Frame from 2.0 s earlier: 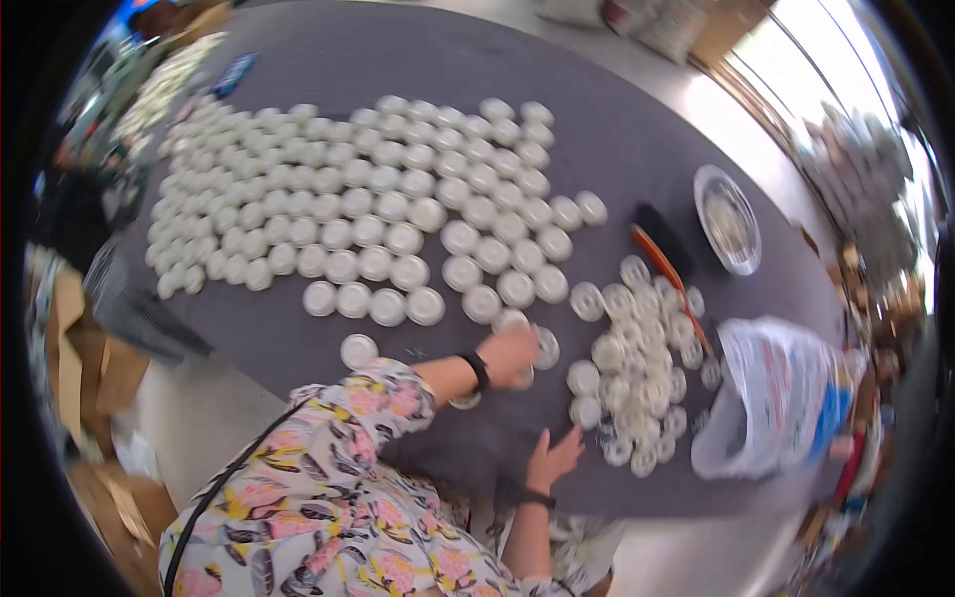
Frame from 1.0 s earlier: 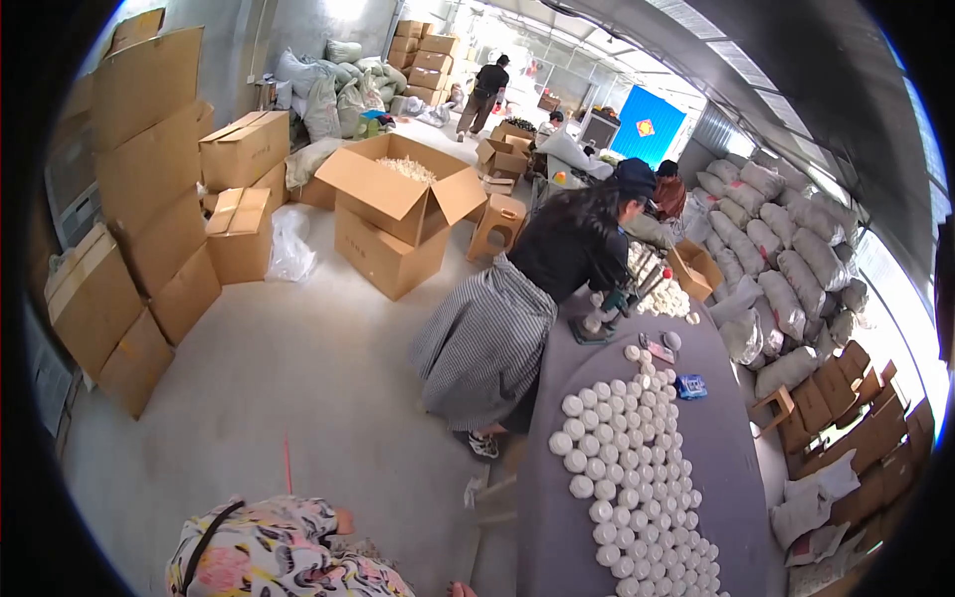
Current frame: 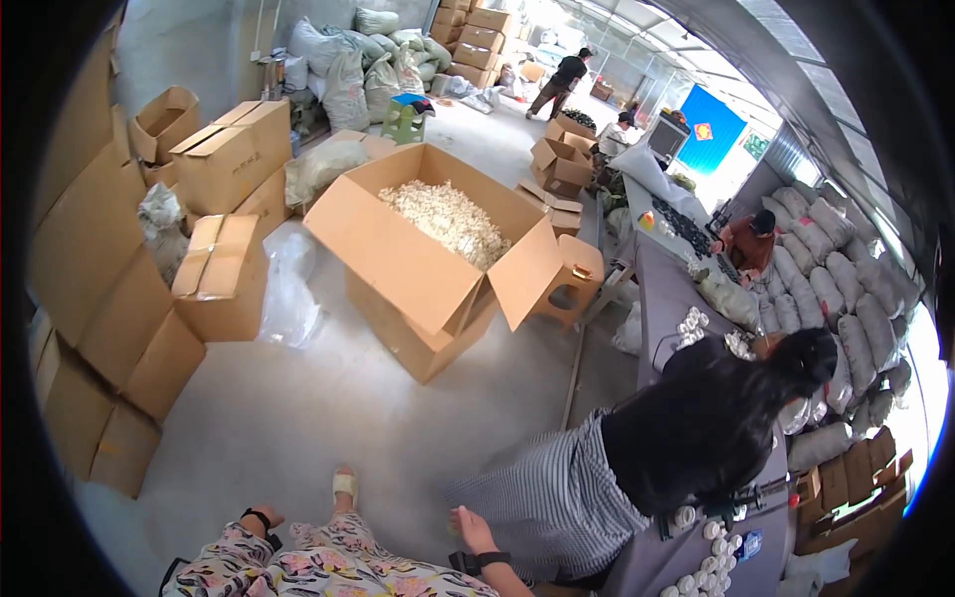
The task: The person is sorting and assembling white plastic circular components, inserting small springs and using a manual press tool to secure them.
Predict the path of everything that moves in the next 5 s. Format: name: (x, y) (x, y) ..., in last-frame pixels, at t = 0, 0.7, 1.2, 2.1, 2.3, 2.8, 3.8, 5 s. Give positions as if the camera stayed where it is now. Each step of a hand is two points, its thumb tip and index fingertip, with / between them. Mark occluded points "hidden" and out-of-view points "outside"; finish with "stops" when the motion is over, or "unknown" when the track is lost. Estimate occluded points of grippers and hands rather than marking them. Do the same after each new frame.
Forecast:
white scalloped plastic wheel: hidden hidden hidden hidden hidden hidden (705, 334) (703, 354)
left hand: (280, 521)/(271, 517) (480, 335)/(494, 325) (554, 359)/(546, 353) (651, 345)/(666, 348) (662, 339)/(672, 342) (662, 333)/(666, 336) (702, 336)/(706, 335) (698, 354)/(706, 356)
right hand: (461, 513)/(450, 517) (544, 401)/(537, 402) (618, 373)/(609, 375) (656, 351)/(665, 366) (662, 359)/(674, 369) (650, 346)/(664, 359) (690, 376)/(702, 379) (686, 371)/(699, 377)

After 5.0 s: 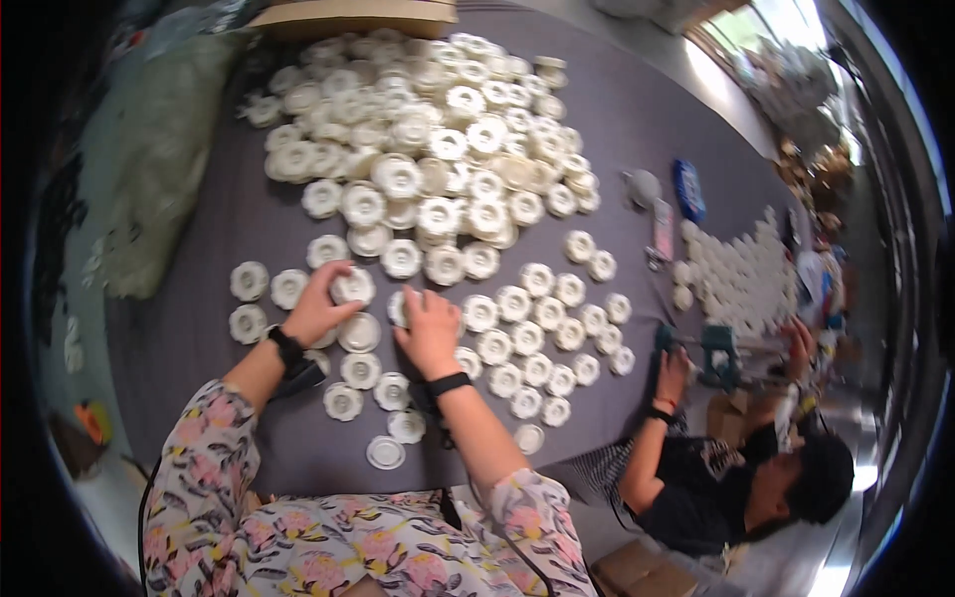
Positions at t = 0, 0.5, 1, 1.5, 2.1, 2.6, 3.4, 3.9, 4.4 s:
white scalloped plastic wheel: (404, 307) (377, 305) (377, 305) (377, 305) (377, 305) (377, 305) hidden hidden hidden
white scalloped plastic wheel: (351, 287) (345, 308) hidden hidden hidden hidden hidden hidden hidden
white scalloped plastic wheel: (369, 236) (369, 236) (369, 236) (369, 236) (336, 279) (331, 277) hidden hidden hidden
white scalloped plastic wheel: hidden (421, 256) (421, 256) (421, 256) (401, 268) (390, 258) hidden hidden hidden
left hand: (355, 304)/(350, 271) (344, 296)/(348, 259) (359, 361)/(385, 330) (354, 300)/(359, 280) (329, 305)/(350, 268) (324, 301)/(334, 269) (306, 260)/(308, 201) (289, 259)/(294, 213) (324, 215)/(334, 177)
right hand: (400, 330)/(410, 288) (397, 315)/(397, 275) (415, 317)/(413, 284) (392, 320)/(392, 276) (409, 323)/(420, 282) (407, 302)/(416, 260) (316, 289)/(323, 241) (355, 295)/(345, 249) (348, 237)/(346, 205)

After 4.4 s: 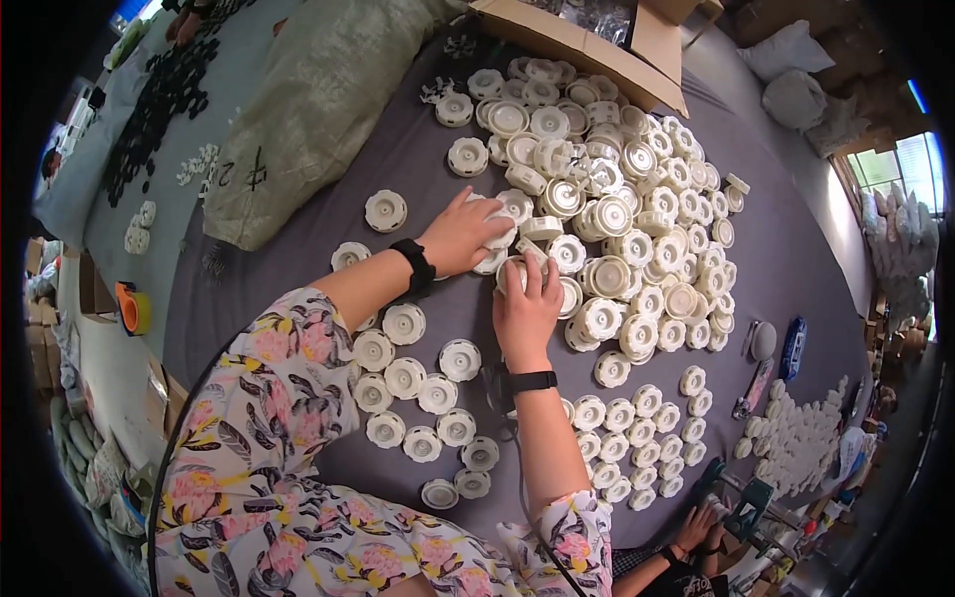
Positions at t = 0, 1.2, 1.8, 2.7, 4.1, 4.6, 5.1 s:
white scalloped plastic wheel: (515, 276) (482, 315) (465, 325) (465, 325) hidden hidden hidden
white scalloped plastic wheel: hidden (527, 255) (531, 257) (484, 270) hidden hidden hidden
left hand: (485, 254)/(512, 222) (479, 334)/(506, 295) (474, 289)/(502, 249) (491, 248)/(517, 225) (299, 200)/(298, 176) (428, 250)/(388, 213) (341, 189)/(344, 170)
right hand: (504, 292)/(517, 262) (514, 338)/(541, 307) (511, 285)/(534, 253) (477, 286)/(495, 260) (465, 339)/(498, 290) (479, 342)/(518, 292) unknown

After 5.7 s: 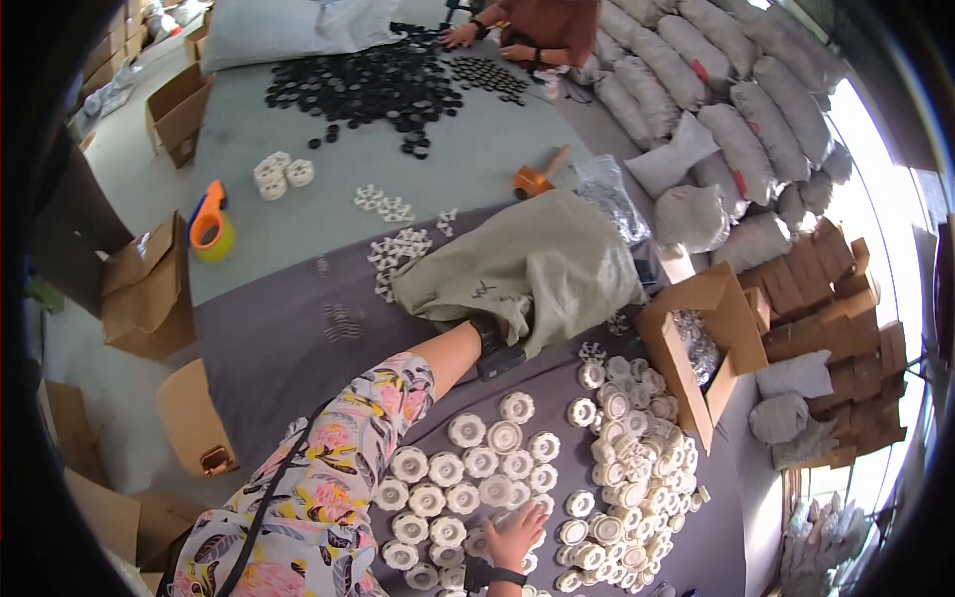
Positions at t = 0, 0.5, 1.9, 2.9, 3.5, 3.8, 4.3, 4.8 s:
small bunch of metal springs: hidden hidden hidden hidden (402, 556) (424, 570) outside outside
small metal spring: hidden hidden hidden hidden hidden hidden (453, 572) (491, 575)
right hand: (481, 522)/(533, 504) (474, 523)/(527, 507) (472, 515)/(525, 501) (377, 478)/(365, 459) (416, 554)/(410, 545) (433, 575)/(436, 568) outside/(461, 596) outside

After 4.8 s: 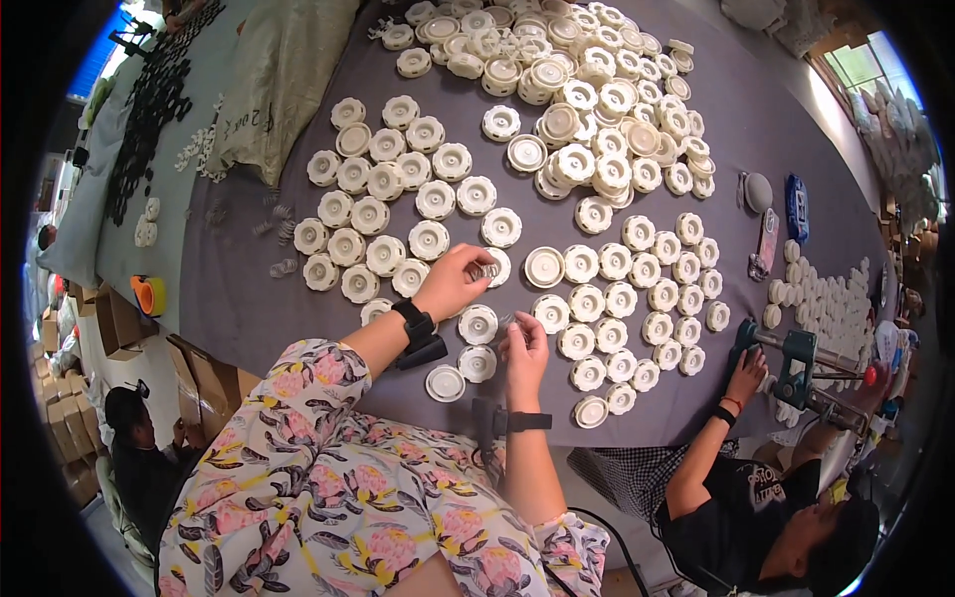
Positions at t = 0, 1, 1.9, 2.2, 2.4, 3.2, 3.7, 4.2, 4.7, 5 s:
small bunch of metal springs: (516, 328) (532, 315) (524, 315) (500, 309) (498, 305) (465, 298) (467, 297) (444, 294) (470, 304) (463, 304)
small metal spring: (486, 272) (484, 268) (504, 226) hidden hidden hidden hidden hidden hidden hidden
left hand: (488, 284)/(492, 265) (482, 279)/(486, 260) (500, 247)/(506, 224) (489, 301)/(496, 288) (440, 258)/(438, 253) (430, 253)/(433, 232) (427, 254)/(427, 245) (444, 308)/(447, 283) (413, 296)/(415, 275) (414, 294)/(416, 272)
right hand: (512, 324)/(515, 315) (522, 309)/(528, 302) (535, 308)/(530, 291) (511, 297)/(501, 283) (499, 293)/(491, 292) (471, 295)/(468, 282) (476, 293)/(471, 283) (461, 288)/(460, 283) (473, 291)/(478, 284) (463, 296)/(466, 289)

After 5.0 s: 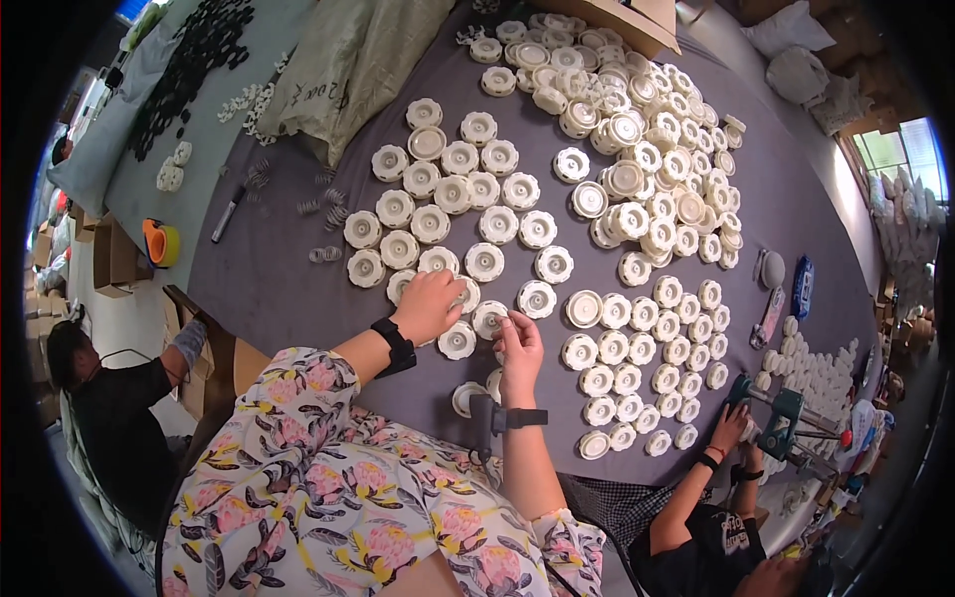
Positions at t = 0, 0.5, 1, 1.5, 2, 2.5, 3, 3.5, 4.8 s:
small bunch of metal springs: (503, 327) (486, 311) hidden hidden hidden hidden hidden hidden hidden
tangled clump of metal springs: hidden hidden hidden hidden hidden hidden hidden (313, 194) (556, 404)
left hand: (456, 308)/(463, 288) (479, 309)/(485, 296) (429, 233)/(430, 216) (360, 177)/(356, 168) (305, 91)/(308, 79) (286, 88)/(284, 80) (289, 101)/(283, 95) (324, 202)/(309, 194) (562, 403)/(569, 385)
right hand: (506, 320)/(507, 313) (491, 305)/(490, 297) (510, 313)/(505, 306) (556, 335)/(544, 337) (567, 390)/(556, 398) (590, 320)/(587, 328) (624, 308)/(628, 312) (645, 333)/(655, 324) (656, 390)/(660, 380)

